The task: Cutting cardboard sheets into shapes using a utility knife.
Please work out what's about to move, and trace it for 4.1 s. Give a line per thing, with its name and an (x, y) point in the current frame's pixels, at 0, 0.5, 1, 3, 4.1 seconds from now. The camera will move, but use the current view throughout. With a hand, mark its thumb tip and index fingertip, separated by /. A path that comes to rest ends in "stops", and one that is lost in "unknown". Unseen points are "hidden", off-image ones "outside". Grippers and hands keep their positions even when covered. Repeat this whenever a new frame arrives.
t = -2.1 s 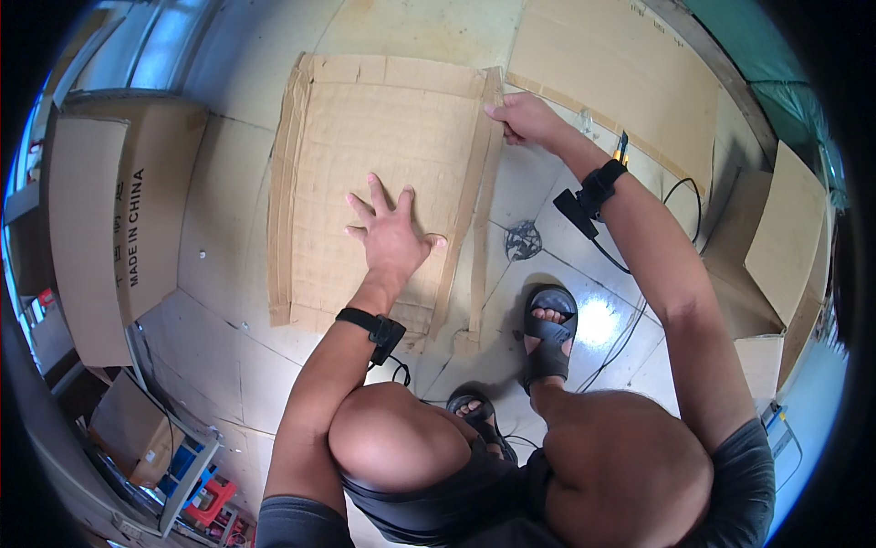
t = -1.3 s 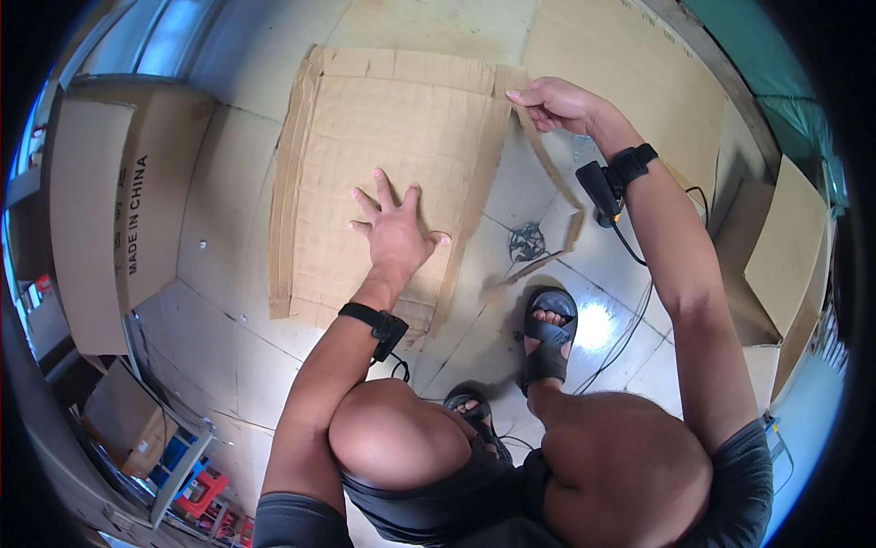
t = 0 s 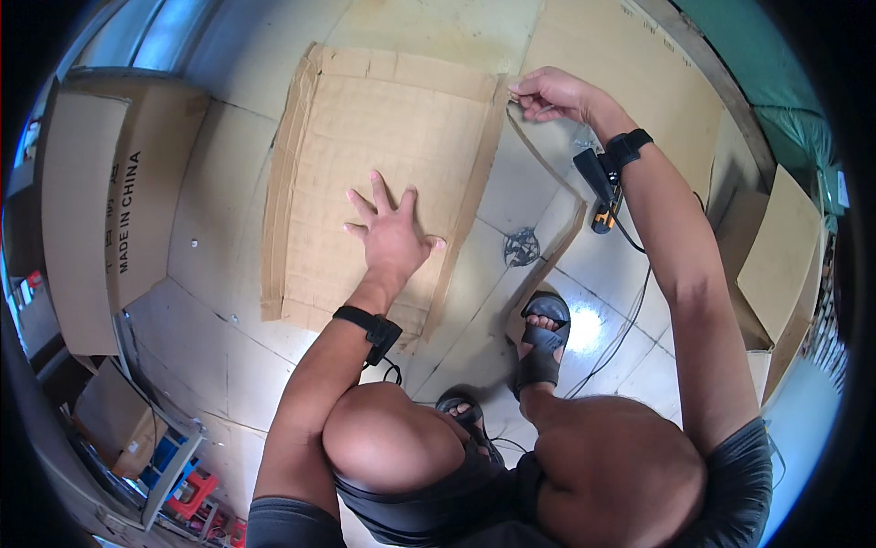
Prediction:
large cardboard sheet: (383, 185) (380, 188) (377, 192) (370, 134) (387, 161)
oblong cardboard scrap: hidden hidden hidden (367, 287) (395, 317)
right hand: (507, 83)/(517, 99) (516, 52)/(527, 57) (494, 141)/(523, 162) (429, 225)/(429, 209) (465, 239)/(459, 222)

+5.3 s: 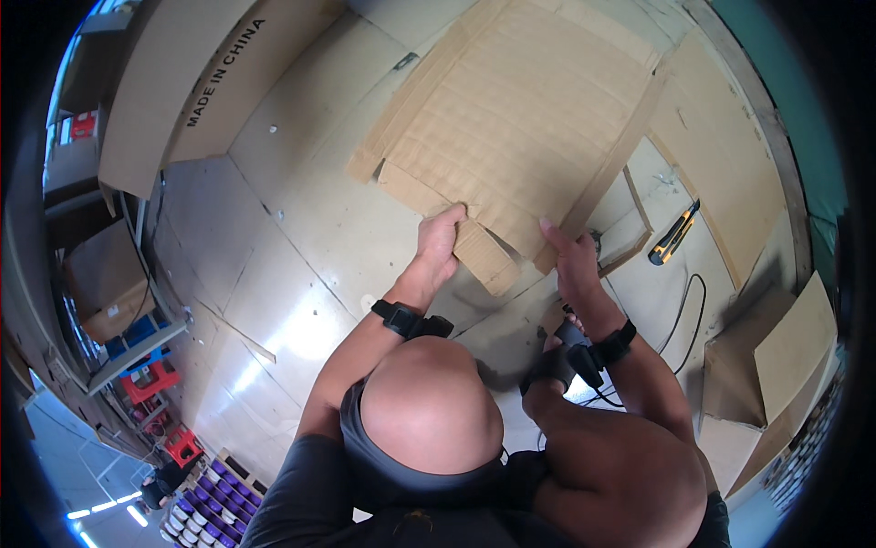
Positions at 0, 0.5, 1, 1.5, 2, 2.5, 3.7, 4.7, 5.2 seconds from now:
large cardboard sheet: (517, 123) (515, 125) (534, 114) (549, 166) (607, 201) (609, 207) (593, 195) stops
oblong cardboard scrap: (483, 256) (484, 263) (455, 282) (455, 282) (455, 282) (455, 282) (455, 282) (480, 275) (476, 235)
small square cardboard scrap: hidden hidden hidden (377, 159) (449, 183) (420, 181) hidden (470, 218) (470, 218)
rectangular cardboard flap piece: hidden hidden hidden hidden hidden hidden (462, 213) (480, 283) (476, 232)
left hand: (467, 208)/(470, 209) (474, 226)/(474, 221) (411, 186)/(420, 187) (393, 153)/(396, 150) (459, 166)/(459, 156) (444, 174)/(442, 167) (466, 210)/(456, 192) (457, 298)/(455, 281) (457, 253)/(453, 238)
right hand: (546, 221)/(543, 214) (545, 223)/(543, 218) (580, 206)/(572, 202) (560, 302)/(559, 310) (477, 174)/(479, 153) (482, 165)/(485, 151) (487, 207)/(470, 178) (521, 193)/(515, 157) (655, 279)/(659, 280)

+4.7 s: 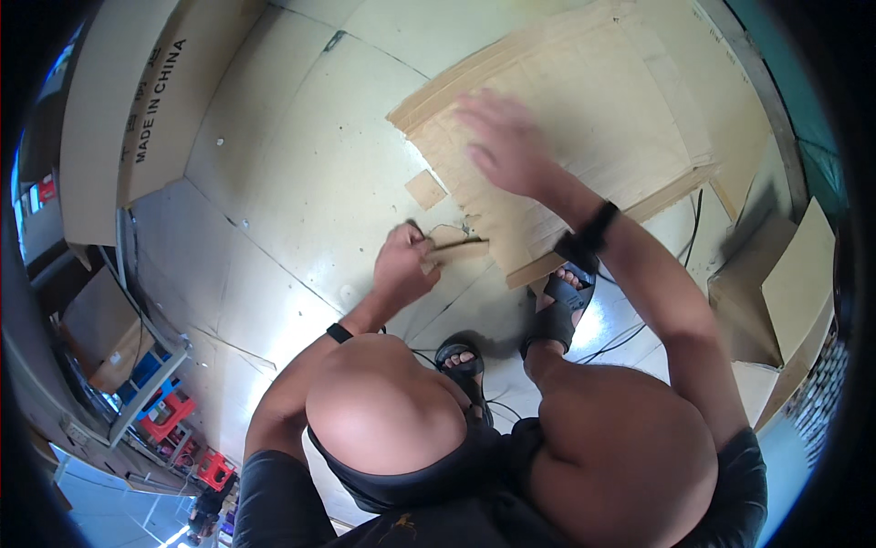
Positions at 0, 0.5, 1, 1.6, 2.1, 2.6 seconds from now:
large cardboard sheet: (568, 137) (568, 137) (647, 124) hidden hidden hidden
oblong cardboard scrap: (452, 244) (437, 203) (428, 194) (361, 216) (315, 217) (261, 243)
rectangular cardboard flap piece: (456, 251) (440, 199) (434, 191) (375, 199) (333, 191) (271, 230)
left hand: (435, 271)/(429, 254) (425, 225)/(417, 210) (425, 205)/(419, 193) (383, 217)/(369, 204) (342, 207)/(323, 194) (295, 236)/(297, 234)
right hand: (479, 149)/(463, 112) (644, 218)/(648, 219) (736, 175)/(738, 150) unknown

